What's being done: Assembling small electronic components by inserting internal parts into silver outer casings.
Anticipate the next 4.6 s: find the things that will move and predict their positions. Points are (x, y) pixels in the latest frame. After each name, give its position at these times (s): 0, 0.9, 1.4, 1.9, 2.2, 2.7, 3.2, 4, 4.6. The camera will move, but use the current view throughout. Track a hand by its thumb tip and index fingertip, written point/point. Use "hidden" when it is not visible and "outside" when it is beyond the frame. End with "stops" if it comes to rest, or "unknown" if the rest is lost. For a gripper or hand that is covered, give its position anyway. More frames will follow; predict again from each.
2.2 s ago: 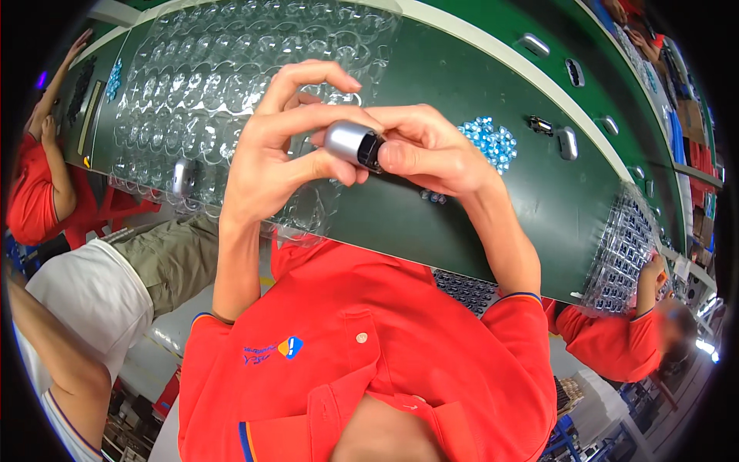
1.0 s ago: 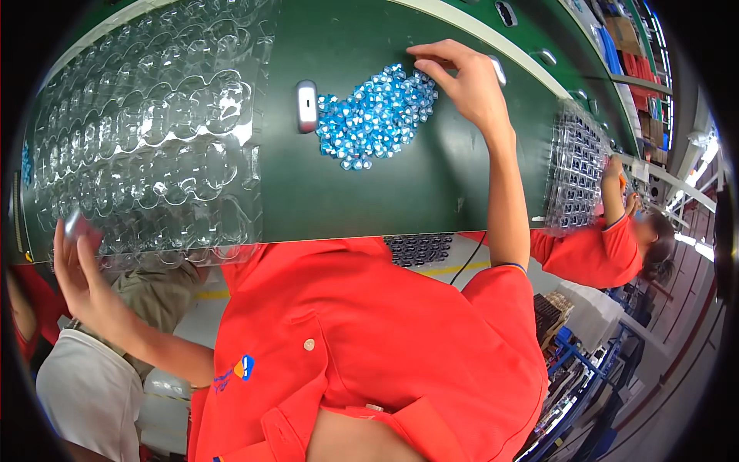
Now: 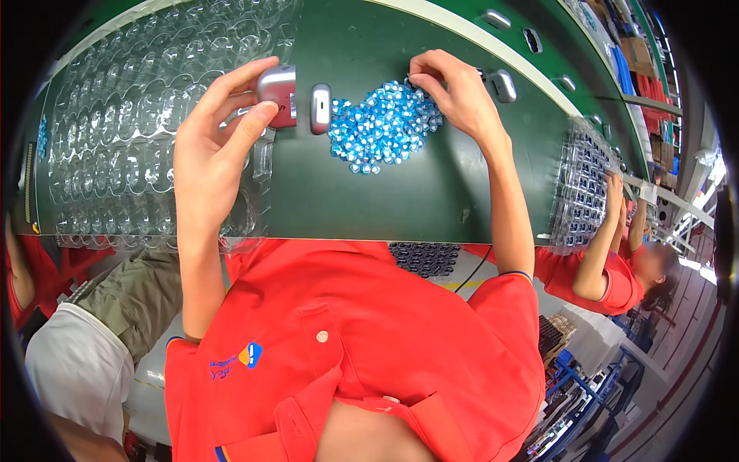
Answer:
silver outer casing: (277, 95) (260, 98) (231, 94) (237, 90) (248, 87) (232, 80) (142, 104) (201, 50) (240, 70)
black plastic insert: hidden hidden hidden hidden hidden outside outside (235, 33) (273, 71)
left hand: (271, 106)/(271, 64) (269, 104)/(270, 64) (225, 88)/(241, 57) (236, 73)/(255, 58) (247, 64)/(259, 52) (249, 113)/(243, 62) (178, 129)/(160, 89) (235, 75)/(217, 39) (238, 107)/(230, 58)
right hand: (418, 79)/(419, 73) (394, 59)/(384, 54) (288, 47)/(273, 26) (274, 58)/(270, 29) (282, 49)/(268, 37) (262, 53)/(246, 47) outside (273, 67)/(260, 22) (280, 86)/(235, 55)

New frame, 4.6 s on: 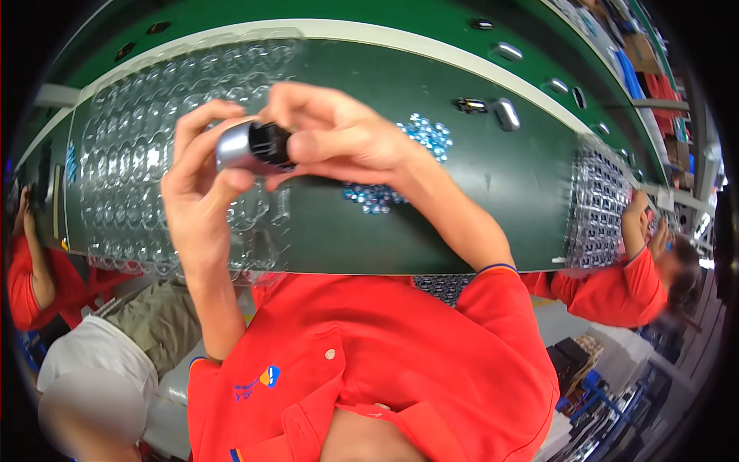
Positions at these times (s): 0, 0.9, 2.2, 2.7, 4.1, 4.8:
silver outer casing: (242, 148) (370, 2) (441, 46) stops
silver outer casing: (327, 156) (327, 156) (327, 156) (327, 156) (327, 156) (277, 125)
empty clear plastic tray: (179, 156) (179, 156) (162, 188) hidden hidden hidden
left hand: (249, 169)/(239, 120) (247, 137)/(246, 96) (163, 257)/(147, 261) (137, 269)/(126, 209) (293, 130)/(284, 93) (280, 137)/(270, 111)
right hand: (282, 148)/(243, 118) (328, 19)/(334, 3) (268, 82)/(295, 33) unknown

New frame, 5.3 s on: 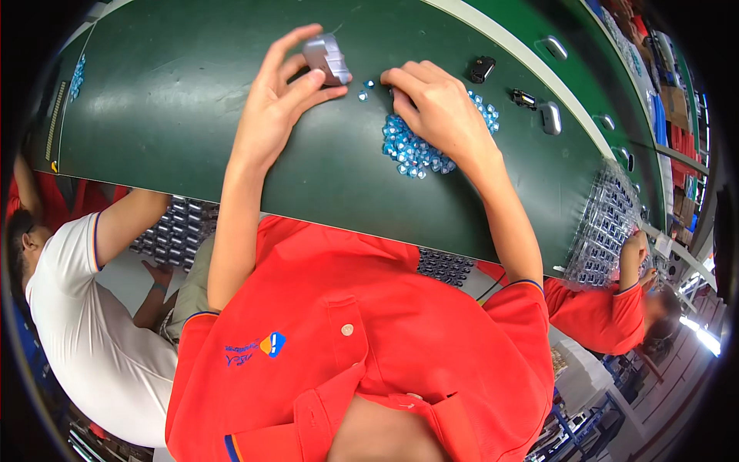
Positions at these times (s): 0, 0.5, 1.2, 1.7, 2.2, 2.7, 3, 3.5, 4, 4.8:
silver outer casing: (328, 60) (313, 55) (331, 39) (363, 55) (386, 63) (409, 68) (325, 20) outside outside outside
small blue button: hidden (393, 72) (388, 61) (384, 51) hidden hidden hidden hidden hidden hidden
left hand: (321, 70)/(321, 34) (304, 59)/(320, 38) (328, 50)/(343, 22) (376, 77)/(386, 39) (380, 79)/(395, 46) (392, 85)/(415, 36) (329, 88)/(325, 24) (302, 63)/(276, 12) (325, 57)/(290, 8) (327, 57)/(299, 12)
right hand: (399, 92)/(392, 82) (406, 70)/(400, 61) (405, 29)/(394, 19) (391, 43)/(395, 31) (394, 46)/(395, 33) (394, 44)/(380, 29) outside outside (354, 49)/outside (355, 56)/outside

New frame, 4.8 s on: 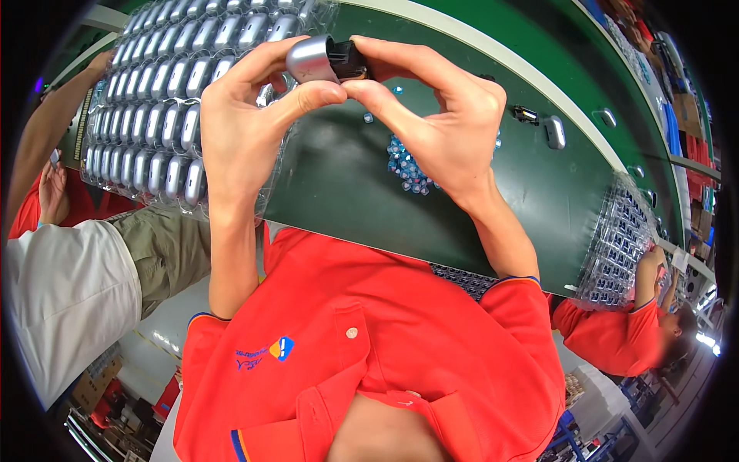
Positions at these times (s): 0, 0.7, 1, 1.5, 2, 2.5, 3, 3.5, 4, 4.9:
silver outer casing: (312, 61) (351, 124) (483, 5) (528, 35) stops
silver outer casing: hidden hidden hidden hidden (328, 79) (330, 85) (333, 82) (362, 100) (384, 90) (410, 90)
black plastic insert: (345, 60) (360, 133) hidden hidden hidden hidden hidden hidden hidden hidden
small blue button: (398, 90) (398, 90) (398, 90) (398, 90) (411, 88) (419, 84) (416, 82) (412, 80) (407, 78) hidden
left hand: (337, 88)/(318, 54) (354, 175)/(361, 110) (327, 55)/(327, 14) outside (322, 92)/(316, 53) (329, 99)/(322, 57) (330, 94)/(324, 53) (357, 99)/(351, 66) (370, 77)/(378, 72) (414, 94)/(415, 72)
right hand: (356, 87)/(361, 43) (349, 148)/(307, 136) (455, 16)/outside (415, 68)/(416, 57) (414, 87)/(417, 77) (422, 86)/(427, 79) (415, 92)/(422, 86) (423, 76)/(427, 69) (412, 78)/(409, 69) (418, 74)/(415, 62)

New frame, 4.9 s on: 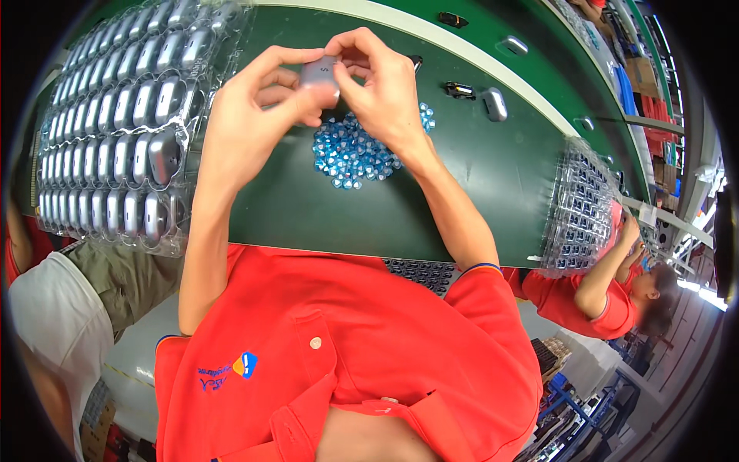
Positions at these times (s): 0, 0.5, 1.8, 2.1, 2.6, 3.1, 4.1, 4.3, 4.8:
silver outer casing: (321, 81) (284, 58) (276, 35) (268, 69) (288, 93) outside (516, 37) stops
silver outer casing: hidden hidden hidden hidden hidden hidden (252, 19) (266, 24) (304, 44)
black plastic insert: (451, 20) (451, 20) (316, 42) (317, 76) hidden hidden hidden hidden hidden
small blue button: (289, 106) (289, 106) (289, 106) (289, 106) (289, 106) (289, 106) (292, 21) (289, 28) hidden
left hand: (321, 83)/(322, 61) (285, 101)/(281, 62) (298, 73)/(277, 34) (296, 93)/(287, 48) (313, 125)/(320, 62) (192, 46)/(190, 18) (248, 31)/(242, 3) (256, 36)/(258, 6) (279, 42)/(302, 24)
right hand: (330, 63)/(327, 51) (470, 15)/(490, 28) (321, 78)/(327, 34) (329, 76)/(302, 47) (313, 86)/(270, 89) outside (303, 20)/(297, 12) (307, 28)/(301, 17) (308, 31)/(307, 27)

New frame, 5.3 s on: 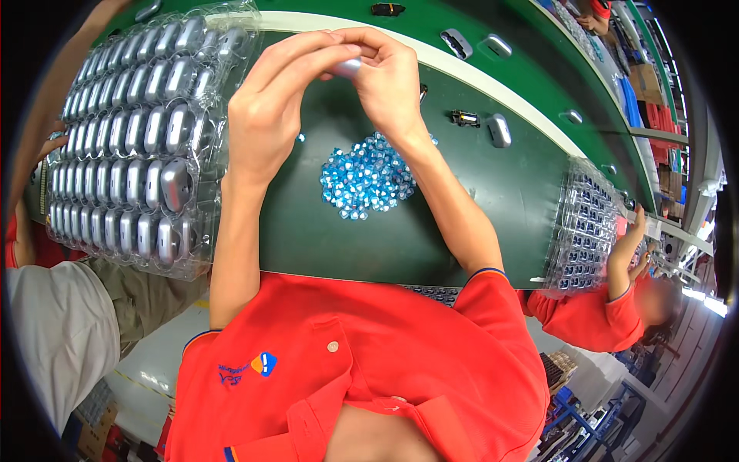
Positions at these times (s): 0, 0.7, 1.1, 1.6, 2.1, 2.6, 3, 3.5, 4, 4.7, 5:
silver outer casing: (345, 68) (299, 59) (311, 60) (318, 83) (297, 92) (377, 42) (419, 24) stops
silver outer casing: hidden hidden hidden hidden hidden hidden (179, 121) (270, 67) (325, 64) (355, 89) (317, 65)
black plastic insert: (387, 9) (348, 37) (338, 58) (339, 89) (303, 98) hidden hidden hidden hidden hidden hidden
small blue button: (301, 137) (301, 137) (301, 137) (301, 137) (301, 137) (301, 137) (293, 138) (314, 104) (338, 70) hidden hidden
left hand: (314, 65)/(341, 47) (293, 71)/(297, 38) (305, 67)/(309, 34) (308, 90)/(317, 55) (292, 100)/(302, 61) (186, 108)/(173, 71) (178, 121)/(164, 95) (258, 70)/(252, 38) (314, 70)/(321, 42) (333, 86)/(361, 72) (305, 75)/(318, 47)
right hand: (330, 53)/(324, 38) (352, 47)/(353, 16) (340, 76)/(346, 45) (348, 82)/(327, 70) (304, 99)/(281, 94) outside (303, 126)/(303, 120) (329, 89)/(327, 85) (345, 73)/(343, 69) (349, 78)/(340, 68) (385, 44)/(378, 32)

